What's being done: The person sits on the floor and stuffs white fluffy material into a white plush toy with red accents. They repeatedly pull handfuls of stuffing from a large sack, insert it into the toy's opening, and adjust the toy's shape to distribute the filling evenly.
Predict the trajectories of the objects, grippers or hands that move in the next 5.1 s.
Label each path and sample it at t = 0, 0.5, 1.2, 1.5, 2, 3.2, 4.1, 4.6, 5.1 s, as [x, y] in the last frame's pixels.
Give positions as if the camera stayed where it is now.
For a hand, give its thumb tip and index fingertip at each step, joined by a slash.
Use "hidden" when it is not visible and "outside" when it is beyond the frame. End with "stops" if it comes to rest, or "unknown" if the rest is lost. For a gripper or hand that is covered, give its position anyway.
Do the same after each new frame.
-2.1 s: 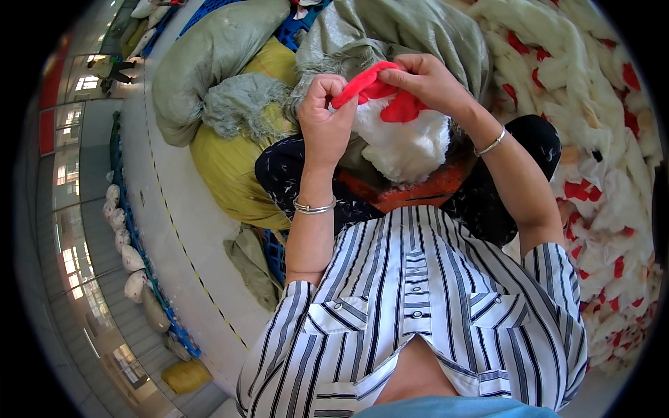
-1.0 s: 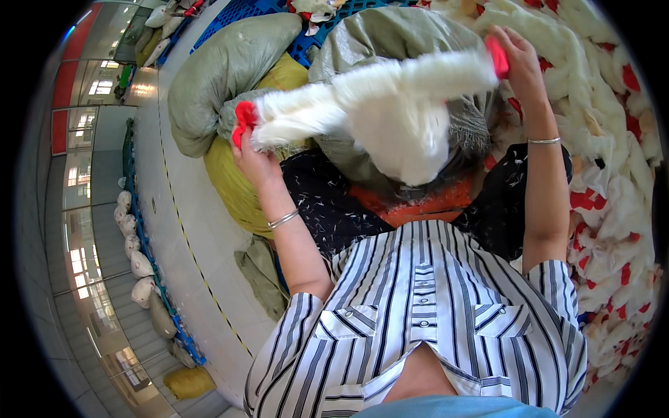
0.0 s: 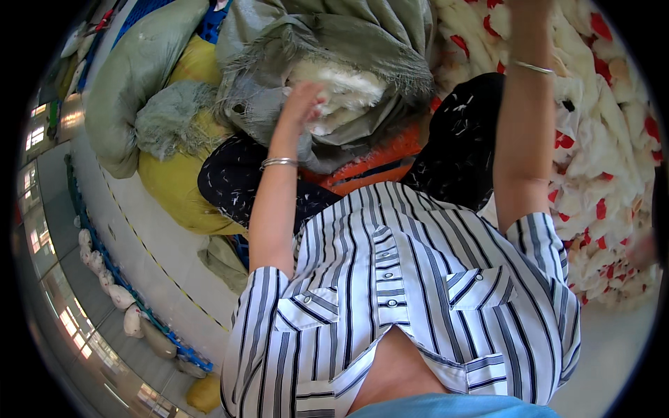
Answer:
white plush toy skin with red feet: [337, 86] [326, 69] [198, 63] [286, 75] [312, 89] [319, 109] [345, 75] [329, 81] [300, 104]
left hand: [319, 84]/[316, 84] [321, 80]/[318, 68] [137, 66]/[158, 35] [226, 23]/[240, 11] [295, 62]/[284, 49] [264, 61]/[270, 55] [335, 121]/[315, 63] [218, 132]/[233, 110] [204, 139]/[210, 134]
right hand: outside [357, 3]/[362, 9] [303, 106]/[279, 56] [299, 70]/[296, 68] [308, 50]/[314, 53] [312, 71]/[312, 53] outside outside outside

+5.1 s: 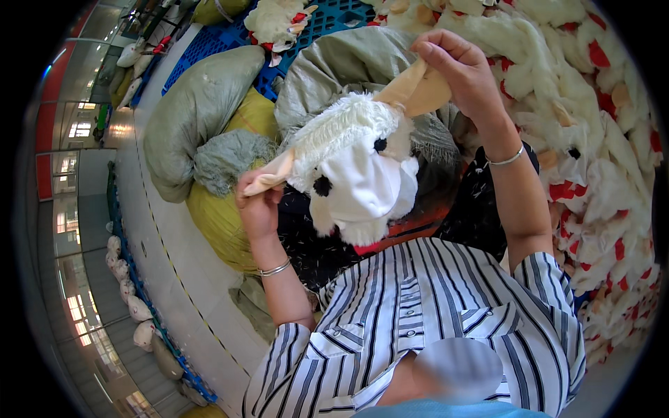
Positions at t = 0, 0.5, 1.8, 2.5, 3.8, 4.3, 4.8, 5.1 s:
white plush toy skin with red feet: [353, 162] [395, 164] [376, 159] [372, 154] [384, 162] [386, 160] [386, 159] [392, 162]
left hand: [270, 179]/[275, 175] [350, 149]/[337, 122] [329, 114]/[348, 112] [329, 113]/[342, 109] [356, 138]/[349, 126] [350, 135]/[346, 123] [353, 137]/[350, 131] [362, 137]/[359, 128]
right hand: [416, 53]/[405, 57] [373, 99]/[369, 99] [362, 143]/[367, 147] [384, 86]/[375, 90] [364, 115]/[368, 110] [363, 107]/[360, 107] [375, 114]/[374, 107] [373, 107]/[367, 101]

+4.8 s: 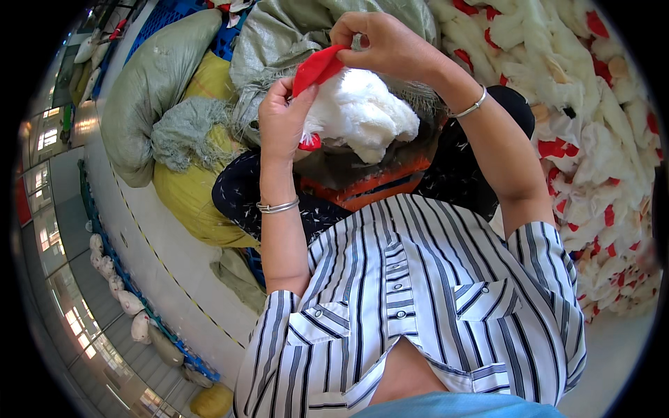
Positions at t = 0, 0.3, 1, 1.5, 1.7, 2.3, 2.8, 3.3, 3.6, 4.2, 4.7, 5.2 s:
white plush toy skin with red feet: [358, 110] [365, 113] [355, 115] [361, 107] [364, 83] [353, 122] [357, 122] [349, 117] [319, 120] hidden hidden hidden
bunch of white and red plush toy skins: hidden hidden hidden hidden hidden hidden hidden hidden hidden [340, 106] [341, 110] [350, 125]
left hand: [317, 87]/[313, 81] [327, 86]/[323, 76] [252, 70]/[275, 51] [264, 73]/[273, 64] [211, 100]/[215, 89] [256, 72]/[259, 58] [280, 66]/[284, 54] [242, 81]/[248, 70] [242, 67]/[247, 44] [349, 123]/[340, 118] [367, 102]/[350, 75] [382, 91]/[384, 76]
right hand: [342, 59]/[340, 51] [339, 51]/[332, 45] [317, 69]/[315, 51] outside/[365, 9] outside [327, 68]/[324, 62] [315, 70]/[312, 65] [349, 62]/[354, 54] [326, 140]/[317, 120] outside outside outside

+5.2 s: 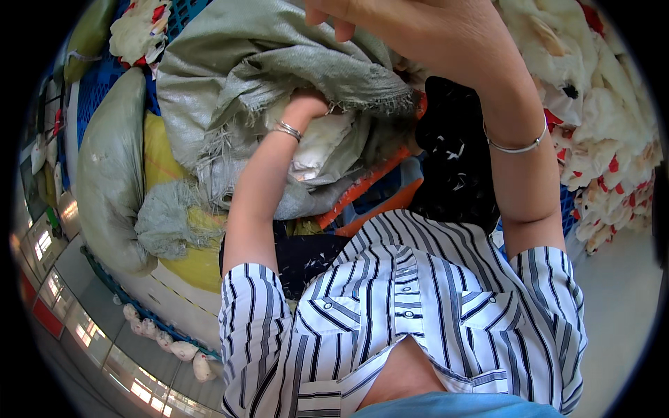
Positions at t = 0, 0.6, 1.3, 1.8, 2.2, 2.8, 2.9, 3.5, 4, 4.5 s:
large grey-green woven sack: [277, 71] [277, 71] [273, 79] [296, 97] [308, 98] [277, 105] [277, 98] [287, 81] [297, 68] [310, 47]
bunch of white and red plush toy skins: [319, 141] [323, 142] [329, 143] [344, 172] [360, 143] [353, 131] [353, 131] [353, 131] [359, 141] [365, 142]
left hand: [337, 87]/[333, 68] [328, 109]/[324, 94] [225, 149]/[214, 148] [202, 186]/[199, 175] [227, 156]/[228, 154] [174, 141]/[161, 136] [207, 140]/[188, 131] [251, 73]/[257, 74] [284, 87]/[271, 76] [303, 99]/[289, 89]
right hand: outside [344, 30]/outside [351, 45]/[365, 46] outside/[383, 11] [402, 9]/[421, 13] outside outside [285, 12]/[287, 2] [313, 64]/[313, 55] [320, 69]/[318, 58]

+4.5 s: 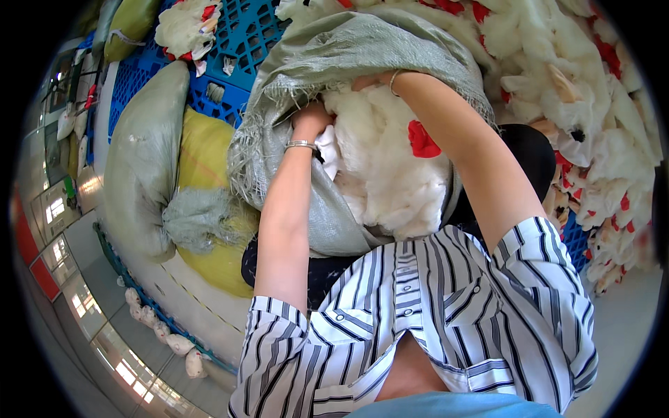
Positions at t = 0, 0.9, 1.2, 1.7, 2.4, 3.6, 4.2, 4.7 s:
large grey-green woven sack: [345, 68] [345, 68] [341, 48] [328, 93] stops
bunch of white and red plush toy skins: [385, 159] [377, 214] [374, 189] [388, 192] [389, 203] [318, 414] [364, 223] [351, 220]
left hand: [332, 116]/[320, 105] [344, 198]/[337, 180] [338, 77]/[334, 71] [358, 100]/[348, 87] [372, 144]/[365, 131] [320, 368]/[294, 364] [342, 192]/[313, 156] [311, 208]/[307, 182]
right hand: [351, 90]/[350, 80] [354, 156]/[356, 151] [386, 68]/[378, 56] [376, 101]/[374, 88] [383, 140]/[371, 124] [402, 333]/[322, 340] [388, 145]/[389, 121] [401, 166]/[414, 150]

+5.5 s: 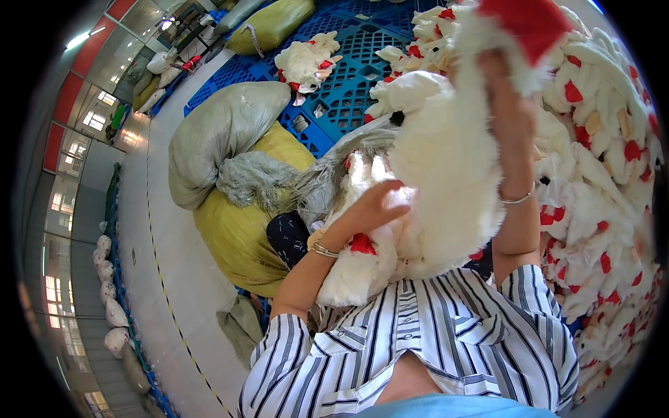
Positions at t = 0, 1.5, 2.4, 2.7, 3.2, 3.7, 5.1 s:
white plush toy skin with red feet: [450, 162] [356, 148] [387, 184] [391, 176] [402, 176] [388, 186] [394, 188]
left hand: [404, 218]/[405, 188] [265, 135]/[267, 129] [381, 159]/[389, 159] [379, 170]/[384, 169] [384, 202]/[378, 157] [263, 181]/[286, 159] [388, 183]/[386, 174]
right hand: [473, 57]/[465, 63] [475, 73]/[469, 64] [394, 192]/[390, 184] [415, 224]/[402, 209] [420, 143]/[418, 146] [436, 117]/[444, 122] [428, 103]/[424, 99]

